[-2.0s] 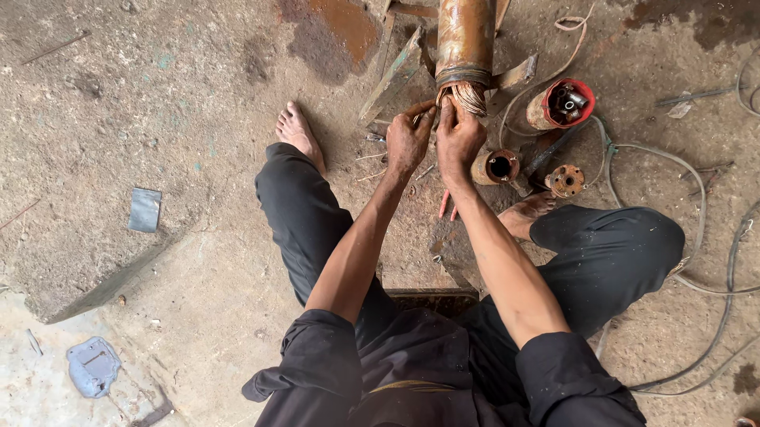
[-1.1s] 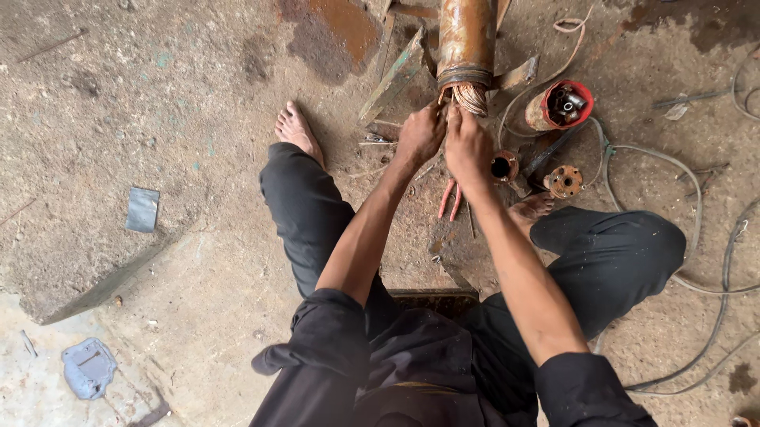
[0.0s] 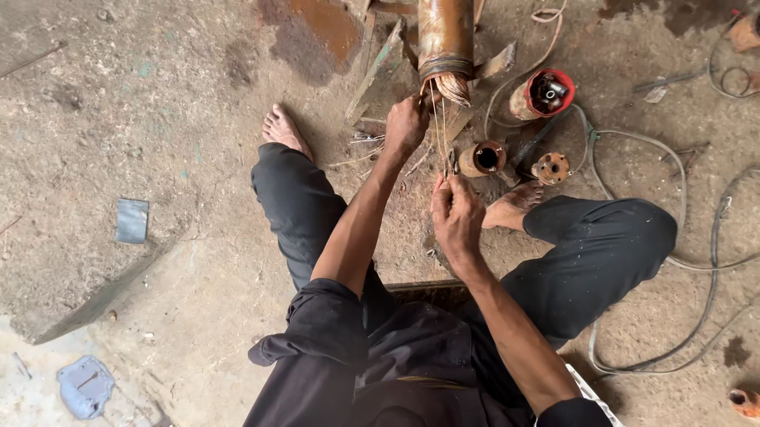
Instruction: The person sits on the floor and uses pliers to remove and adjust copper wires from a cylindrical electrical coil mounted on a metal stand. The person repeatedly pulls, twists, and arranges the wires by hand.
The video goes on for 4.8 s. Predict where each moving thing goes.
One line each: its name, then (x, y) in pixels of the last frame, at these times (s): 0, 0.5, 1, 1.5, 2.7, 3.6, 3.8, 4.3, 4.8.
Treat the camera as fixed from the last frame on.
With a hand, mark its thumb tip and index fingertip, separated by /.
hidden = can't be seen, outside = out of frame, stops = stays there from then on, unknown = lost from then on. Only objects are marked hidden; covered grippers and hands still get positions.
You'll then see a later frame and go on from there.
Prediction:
bunch of copper wire strands: (441, 133) (441, 160) (475, 199) (509, 207) (376, 162) (389, 122) (431, 104) (433, 105) (442, 121)
left hand: (436, 97)/(424, 111) (430, 103)/(430, 110) (445, 110)/(432, 101) (428, 108)/(434, 97) (419, 115)/(421, 113) (427, 109)/(432, 99) (436, 104)/(435, 94) (433, 97)/(433, 96) (431, 94)/(429, 98)
right hand: (442, 185)/(441, 194) (460, 253)/(467, 269) (571, 298)/(573, 302) (564, 187)/(549, 180) (447, 113)/(453, 91) (436, 120)/(444, 123) (437, 129)/(443, 127) (438, 125)/(436, 127) (450, 180)/(446, 185)

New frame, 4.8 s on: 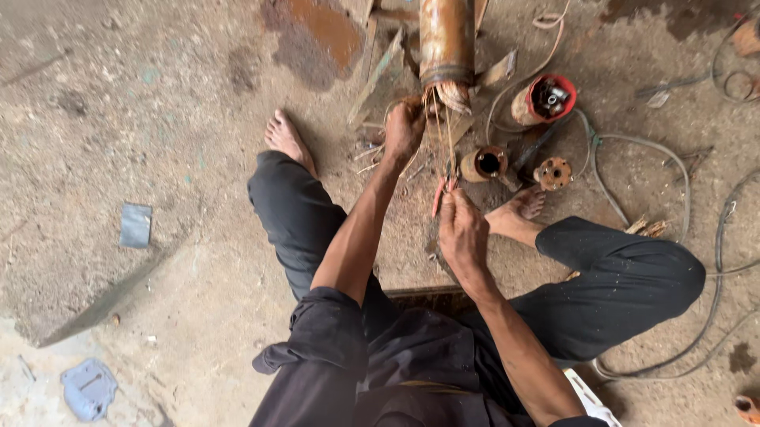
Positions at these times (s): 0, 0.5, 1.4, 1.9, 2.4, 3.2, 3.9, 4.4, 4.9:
bunch of copper wire strands: (444, 133) (456, 185) (498, 223) (463, 157) (440, 153) (403, 138) (380, 167) (379, 152) (395, 140)
left hand: (432, 104)/(431, 108) (433, 102)/(432, 103) (443, 125)/(448, 129) (463, 149)/(470, 146) (444, 150)/(453, 139) (417, 140)/(426, 126) (438, 112)/(432, 108) (439, 103)/(434, 102) (437, 109)/(432, 104)
right hand: (452, 194)/(449, 199) (474, 286)/(476, 288) (532, 222)/(517, 219) (474, 173)/(468, 166) (463, 172)/(462, 171) (449, 147)/(448, 132) (452, 113)/(451, 103) (451, 109)/(449, 100) (445, 112)/(446, 114)

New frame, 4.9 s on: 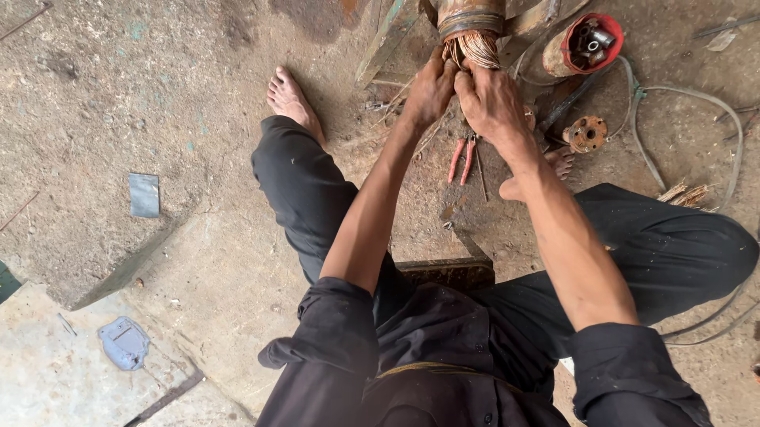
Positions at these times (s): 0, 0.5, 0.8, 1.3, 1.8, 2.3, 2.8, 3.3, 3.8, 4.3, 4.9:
bunch of copper wire strands: (404, 104) (448, 66) (454, 94) (460, 123) (472, 156) (426, 136) (456, 131) (470, 114) (397, 117) (377, 121) (377, 113)
left hand: (453, 68)/(447, 61) (453, 64)/(449, 75) (453, 78)/(455, 66) (455, 68)/(451, 62) (460, 64)/(458, 59) (466, 66)/(468, 60) (473, 97)/(481, 85) (476, 79)/(495, 80) (422, 91)/(436, 84) (425, 68)/(425, 64) (429, 53)/(430, 55)
right hand: (462, 74)/(463, 76) (455, 81)/(450, 90) (458, 128)/(454, 132) (468, 189)/(464, 195) (490, 270)/(490, 276) (662, 329)/(657, 327) (597, 182)/(593, 184) (501, 116)/(483, 102) (469, 112)/(474, 97) (449, 66)/(453, 54) (450, 56)/(458, 50)

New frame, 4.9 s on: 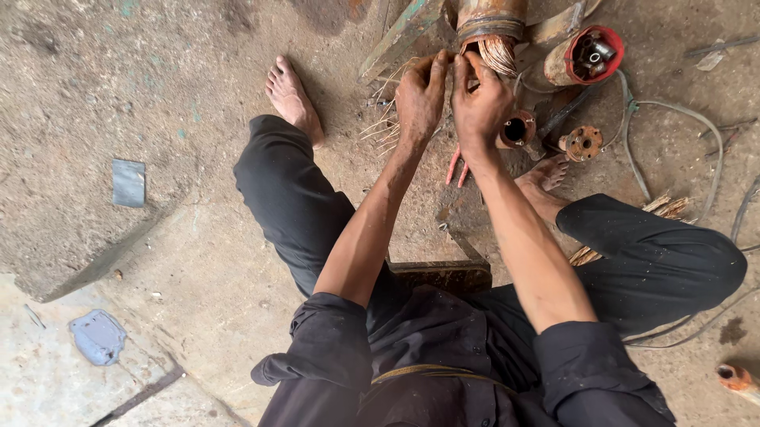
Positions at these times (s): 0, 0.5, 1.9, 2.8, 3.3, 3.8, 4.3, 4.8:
bunch of copper wire strands: (385, 116) (386, 121) (393, 102) (502, 170) (427, 126) (472, 146) (384, 147) (389, 115)
left hand: (443, 58)/(443, 59) (443, 59)/(447, 57) (459, 67)/(460, 59) (455, 64)/(450, 59) (449, 62)/(459, 74) (483, 120)/(491, 125) (460, 103)/(455, 96) (453, 70)/(448, 63)
right hand: (464, 62)/(472, 56) (466, 65)/(473, 58) (455, 164)/(456, 156) (557, 303)/(549, 296) (665, 294)/(658, 287) (495, 154)/(481, 147) (489, 97)/(496, 79) (467, 72)/(471, 64)

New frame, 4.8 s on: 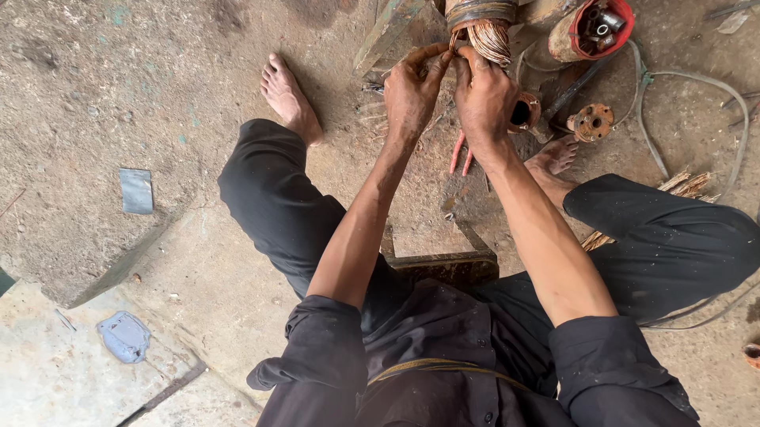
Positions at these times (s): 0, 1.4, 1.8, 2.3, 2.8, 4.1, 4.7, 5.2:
bunch of copper wire strands: (380, 109) (381, 96) (381, 97) (378, 100) (380, 101) (387, 118) (384, 106) (461, 88)
left hand: (444, 59)/(440, 51) (451, 56)/(448, 46) (455, 57)/(451, 46) (455, 58)/(451, 47) (458, 58)/(453, 51) (462, 65)/(454, 69) (439, 54)/(437, 43) (447, 36)/(449, 58)
right hand: (460, 60)/(463, 51) (466, 70)/(466, 59) (477, 73)/(473, 56) (474, 65)/(474, 56) (471, 65)/(471, 58) (464, 101)/(457, 102) (456, 117)/(453, 110) (470, 134)/(460, 133)

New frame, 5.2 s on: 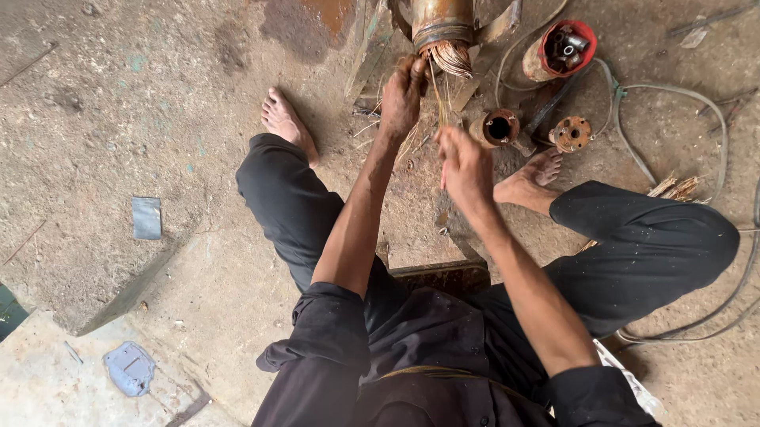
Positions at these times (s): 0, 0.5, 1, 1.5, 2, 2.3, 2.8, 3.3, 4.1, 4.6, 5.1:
bunch of copper wire strands: (437, 104) (445, 143) (538, 210) (443, 138) (371, 154) (347, 145) (358, 150) (365, 145) (348, 152) (346, 169) hidden
left hand: (421, 60)/(425, 79) (417, 58)/(424, 75) (406, 66)/(411, 67) (443, 112)/(460, 116) (434, 129)/(444, 120) (414, 104)/(412, 100) (419, 85)/(412, 78) (422, 89)/(419, 78) (427, 102)/(419, 102) (428, 136)/(420, 139) (435, 179)/(429, 183)
right hand: (448, 144)/(439, 144) (465, 235)/(459, 226) (600, 300)/(586, 286) (458, 153)/(450, 139) (464, 117)/(466, 98) (436, 80)/(438, 70) (439, 82)/(441, 76) (431, 98)/(434, 90) (455, 136)/(446, 121) (381, 132)/(372, 126) unknown

